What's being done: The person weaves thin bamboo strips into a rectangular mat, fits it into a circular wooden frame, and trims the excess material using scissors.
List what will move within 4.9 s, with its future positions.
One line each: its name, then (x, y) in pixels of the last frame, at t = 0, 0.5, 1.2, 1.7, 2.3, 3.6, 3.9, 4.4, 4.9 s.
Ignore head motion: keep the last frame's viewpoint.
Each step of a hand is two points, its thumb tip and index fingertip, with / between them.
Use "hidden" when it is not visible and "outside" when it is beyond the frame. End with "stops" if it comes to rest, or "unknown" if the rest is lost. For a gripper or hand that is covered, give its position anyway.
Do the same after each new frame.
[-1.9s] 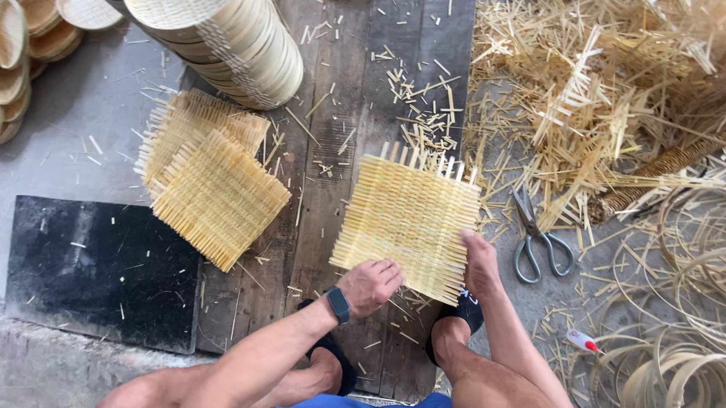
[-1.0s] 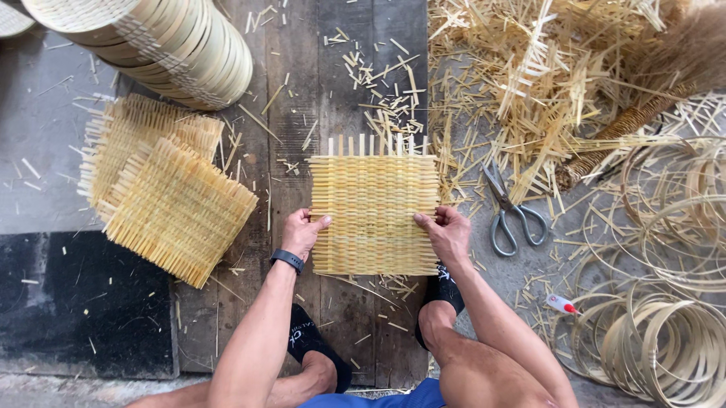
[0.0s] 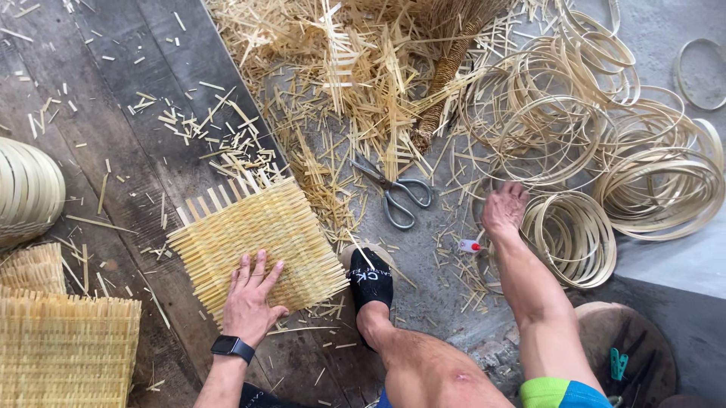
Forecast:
thin bamboo hoop: (516, 224) (396, 206) outside (224, 299) (241, 310) (269, 254) stops
left hand: (288, 312)/(282, 258) (318, 275)/(292, 243) (186, 323)/(259, 353) (101, 348)/(135, 331) (122, 314)/(173, 309) (226, 274)/(220, 273) (224, 267)/(218, 269) (226, 273)/(219, 272) (227, 272)/(219, 271)
right hand: (496, 205)/(499, 202) (422, 226)/(409, 208) (256, 369)/(240, 375) (304, 214)/(282, 233) (295, 231)/(294, 258) (309, 229)/(312, 220) stops

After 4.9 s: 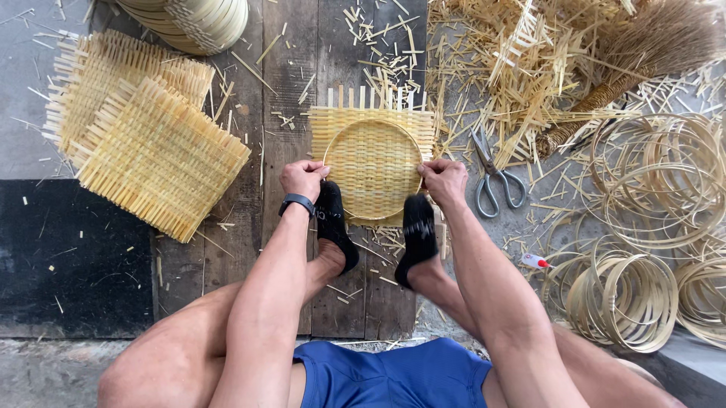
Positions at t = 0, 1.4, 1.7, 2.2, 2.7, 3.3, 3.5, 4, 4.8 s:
woven bamboo mat: (372, 165) (376, 157) (380, 161) (401, 136) (370, 182) (385, 169) (386, 172) (395, 172) (398, 173)
thin bamboo hoop: (373, 170) (376, 173) (378, 175) (392, 139) (362, 187) (378, 182) (378, 182) (386, 183) (387, 184)
round wooden mold with handle: hidden hidden hidden (399, 134) (365, 182) (381, 178) (382, 180) (390, 181) (390, 184)
metal scissors: (492, 172) (492, 172) (492, 172) (492, 172) (479, 181) (464, 199) (449, 189) (445, 180) (441, 178)
left hand: (327, 169)/(321, 164) (374, 122)/(368, 132) (371, 119)/(366, 132) (397, 159)/(373, 148) (381, 198)/(351, 165) (384, 196)/(397, 155) (382, 211)/(406, 175) (406, 198)/(399, 169) (408, 216)/(408, 165)
right hand: (421, 166)/(424, 164) (387, 121)/(386, 122) (394, 120)/(385, 135) (580, 123)/(586, 142) (480, 211)/(497, 195) (455, 210)/(470, 216) (447, 201)/(464, 183) (462, 187)/(469, 180) (462, 182)/(468, 178)

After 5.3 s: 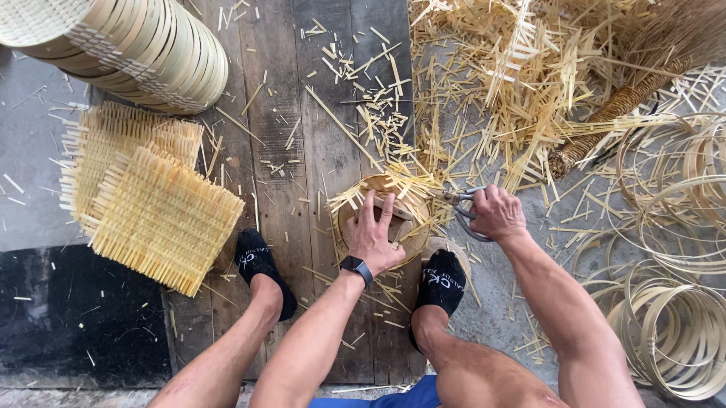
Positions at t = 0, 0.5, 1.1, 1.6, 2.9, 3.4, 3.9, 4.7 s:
woven bamboo mat: (382, 220) (385, 222) (381, 219) (384, 221) (383, 222) (383, 226) (381, 233) (382, 237)
thin bamboo hoop: (382, 222) (385, 223) (381, 220) (384, 222) (383, 224) (383, 227) (381, 234) (382, 237)
round wooden mold with handle: (385, 220) (386, 222) (382, 218) (386, 220) (384, 221) (384, 225) (383, 233) (382, 236)
metal scissors: (454, 198) (452, 198) (436, 200) (437, 194) (448, 201) (451, 202) (466, 194) (486, 183)
left hand: (397, 249)/(387, 191) (389, 256)/(404, 202) (409, 232)/(393, 192) (404, 244)/(410, 206) (396, 247)/(389, 193) (383, 258)/(405, 210) (389, 257)/(411, 233) (405, 231)/(404, 211)
right hand: (479, 206)/(484, 199) (464, 203)/(478, 193) (439, 213)/(462, 185) (444, 207)/(468, 186) (471, 206)/(480, 201) (467, 209)/(479, 201) (473, 213)/(491, 209) (484, 206)/(516, 196)

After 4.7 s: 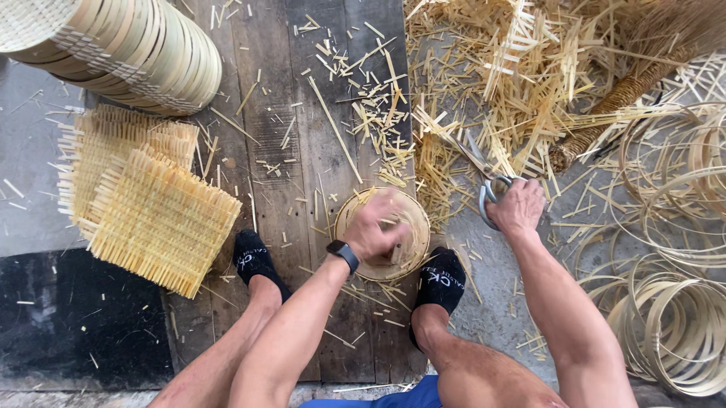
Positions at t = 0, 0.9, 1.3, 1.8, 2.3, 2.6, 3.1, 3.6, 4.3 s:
woven bamboo mat: (382, 233) (388, 238) (382, 235) (373, 233) (375, 232) (376, 229) (386, 213) (375, 215) (355, 249)
thin bamboo hoop: (382, 233) (388, 238) (382, 235) (373, 233) (375, 233) (376, 229) (386, 214) (375, 215) (354, 249)
round wooden mold with handle: (382, 232) (387, 237) (382, 235) (373, 231) (375, 232) (376, 227) (403, 229) (403, 228) (454, 225)
left hand: (406, 227)/(404, 207) (379, 181)/(378, 174) (343, 221)/(338, 217) (340, 244)/(347, 238) (364, 266)/(365, 259) (361, 264)/(362, 259) (366, 251)/(361, 227) (342, 217)/(355, 203) (312, 256)/(315, 256)
right hand: (486, 200)/(519, 189) (426, 220)/(430, 219) (423, 229)/(425, 227) (417, 244)/(414, 240) (414, 245)/(419, 246) (414, 244)/(419, 247) (412, 232)/(414, 218) (417, 234)/(411, 216) (483, 237)/(459, 218)

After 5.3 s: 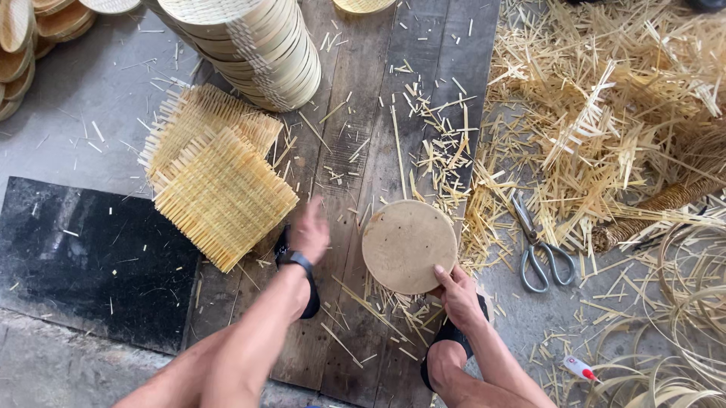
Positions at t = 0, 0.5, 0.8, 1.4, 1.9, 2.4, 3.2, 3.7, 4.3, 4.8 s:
woven bamboo mat: (226, 198) (223, 192) (210, 171) (419, 244) (421, 243) (418, 236) stops
thin bamboo hoop: hidden hidden hidden hidden hidden (661, 368) (534, 324) (467, 363) (437, 269) (426, 292)
left hand: (320, 224)/(318, 200) (256, 242)/(234, 204) (220, 190)/(224, 183) (406, 297)/(411, 263) (370, 242)/(367, 231) (347, 212)/(319, 196) (471, 242)/(484, 246) (431, 216)/(426, 270) (385, 205)/(394, 219) (407, 224)/(391, 239)
right hand: (439, 267)/(433, 258) (444, 277)/(434, 289) (452, 275)/(444, 282) (458, 261)/(458, 255) (466, 261)/(469, 262) (671, 341)/(683, 332) (558, 268)/(570, 250) (445, 277)/(438, 268) (526, 229)/(502, 243) (481, 241)/(487, 274)

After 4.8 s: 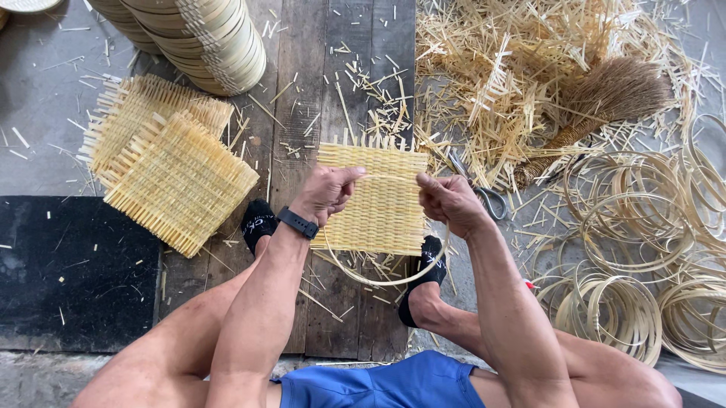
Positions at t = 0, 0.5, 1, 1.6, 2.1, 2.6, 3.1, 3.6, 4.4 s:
woven bamboo mat: (371, 198) (371, 198) (371, 198) (371, 198) (371, 198) (371, 198) (377, 183) (373, 184) (370, 198)
thin bamboo hoop: (386, 229) (378, 202) (364, 202) (365, 203) (367, 207) (367, 207) (377, 196) (374, 195) (368, 204)
left hand: (361, 171)/(348, 187) (319, 159)/(324, 178) (323, 197)/(319, 190) (324, 202)/(317, 197) (324, 203)/(320, 201) (324, 204)/(320, 202) (377, 162)/(376, 152) (371, 159)/(371, 158) (372, 155)/(363, 167)
right hand: (424, 175)/(432, 203) (438, 163)/(433, 185) (406, 200)/(411, 197) (407, 199)/(412, 195) (408, 204)/(414, 200) (410, 204)/(414, 200) (345, 243)/(351, 202) (362, 196)/(363, 174) (389, 158)/(390, 178)

